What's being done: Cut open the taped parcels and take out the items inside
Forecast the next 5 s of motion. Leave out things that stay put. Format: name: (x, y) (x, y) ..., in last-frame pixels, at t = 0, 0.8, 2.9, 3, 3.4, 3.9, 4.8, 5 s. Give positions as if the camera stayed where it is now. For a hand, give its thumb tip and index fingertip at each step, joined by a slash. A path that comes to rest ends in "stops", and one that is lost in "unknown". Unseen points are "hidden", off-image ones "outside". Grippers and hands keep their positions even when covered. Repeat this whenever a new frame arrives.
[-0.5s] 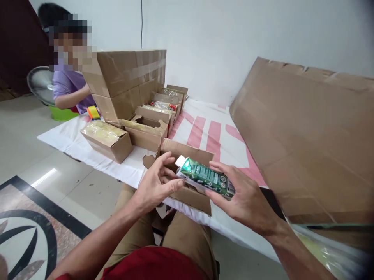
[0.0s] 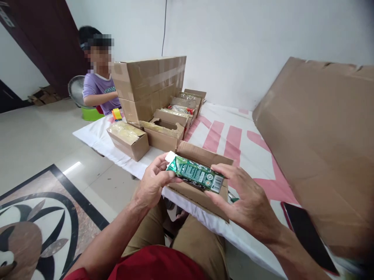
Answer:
green drink carton: (195, 173) (264, 60) (158, 150) stops
small taped cardboard box: (200, 187) (200, 187) (200, 187) (200, 187) (200, 187) (201, 173) (197, 180) (186, 175)
small taped cardboard box: (128, 140) (128, 140) (126, 137) (120, 135) stops
left hand: (176, 173)/(173, 157) (192, 53)/(217, 56) (138, 143)/(143, 137) (130, 142)/(135, 135) (162, 187)/(164, 163) (176, 175)/(170, 157) (176, 176)/(171, 161) (165, 177)/(164, 167)
right hand: (211, 187)/(211, 168) (275, 73)/(321, 30) unknown

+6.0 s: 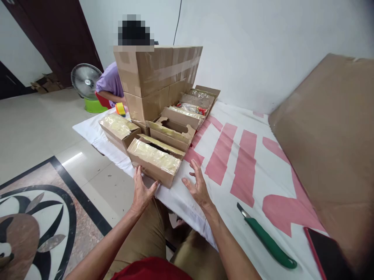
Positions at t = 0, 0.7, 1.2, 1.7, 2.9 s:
small taped cardboard box: (155, 160) (158, 158) (164, 151) hidden (176, 135)
left hand: (156, 180)/(140, 165) (161, 178)/(143, 162) (165, 171)/(148, 156) unknown
right hand: (183, 177)/(190, 159) (177, 175)/(180, 163) (179, 174)/(181, 163) (186, 172)/(185, 165) (168, 169)/(167, 164)

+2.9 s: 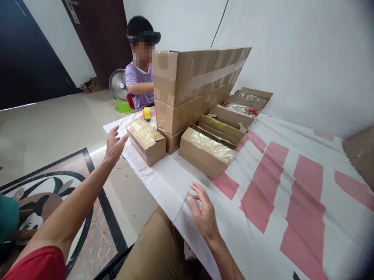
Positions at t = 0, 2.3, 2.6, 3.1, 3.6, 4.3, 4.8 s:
small taped cardboard box: (146, 141) outside outside outside outside outside outside
green utility knife: outside outside outside outside (263, 248) (249, 245) (278, 276)
left hand: (128, 134)/(121, 126) (224, 249)/(216, 227) (244, 248)/(237, 220) (227, 243)/(236, 221) (226, 244)/(236, 219) stops
right hand: (191, 195)/(189, 186) outside outside outside (281, 268)/(264, 250) (286, 275)/(273, 274) outside

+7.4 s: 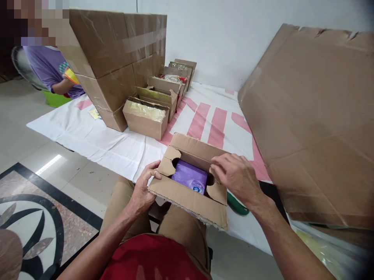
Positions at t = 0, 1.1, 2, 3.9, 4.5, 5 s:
small taped cardboard box: (191, 180) (190, 181) (191, 182) (196, 154) stops
purple tissue pack: (190, 177) (186, 174) (188, 176) (200, 212) (179, 168) hidden
left hand: (162, 183)/(160, 180) (161, 183)/(161, 179) (162, 182)/(164, 178) (170, 222)/(174, 168) (147, 186)/(150, 138) unknown
right hand: (214, 164)/(212, 163) (198, 177)/(197, 181) (194, 171)/(190, 175) unknown

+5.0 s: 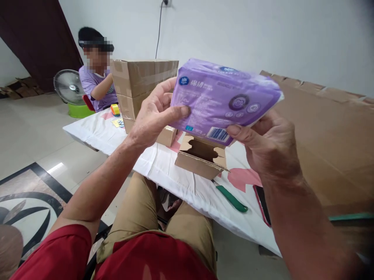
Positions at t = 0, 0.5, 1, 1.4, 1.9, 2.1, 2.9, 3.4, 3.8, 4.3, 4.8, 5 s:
purple tissue pack: (222, 101) (216, 112) (193, 142) (192, 137) (193, 143) (181, 149) (162, 164) (168, 167) (171, 175) (171, 178) (168, 175) (167, 174)
left hand: (191, 108)/(185, 86) (188, 122)/(181, 100) (164, 132)/(173, 137) (175, 132)/(175, 134) (177, 142)/(172, 134) (167, 151)/(160, 141) (151, 166)/(148, 156) (157, 169)/(155, 158) (159, 177)/(157, 161) (160, 178)/(155, 163) (159, 176)/(156, 165) (155, 174)/(154, 164)
right hand: (224, 127)/(234, 108) (215, 136)/(228, 116) (210, 149)/(213, 137) (219, 151)/(228, 131) (203, 153)/(208, 137) (193, 158)/(199, 142) (174, 169)/(179, 155) (182, 170)/(184, 160) (186, 180)/(189, 167) (189, 188)/(196, 170) (187, 185)/(194, 167) (181, 182)/(187, 166)

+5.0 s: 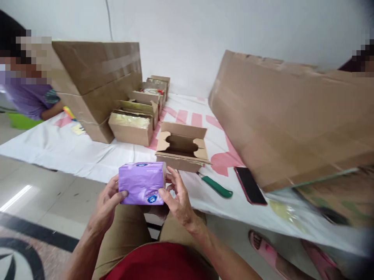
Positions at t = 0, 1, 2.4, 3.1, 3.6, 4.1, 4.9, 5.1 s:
purple tissue pack: (142, 184) (123, 173) (126, 164) (129, 159) (123, 160) (114, 162) (124, 160) (125, 161)
left hand: (127, 190)/(127, 174) (108, 173)/(109, 168) (114, 159)/(113, 157) (117, 158)/(116, 156) (109, 160)/(109, 158) (99, 160)/(98, 159) (112, 156)/(110, 154) (113, 157)/(112, 156)
right hand: (159, 190)/(165, 168) (134, 173)/(141, 163) (165, 165)/(161, 146) (190, 163)/(184, 158) (166, 180)/(157, 169) (127, 180)/(128, 162) (200, 172)/(196, 163) (212, 167)/(216, 154)

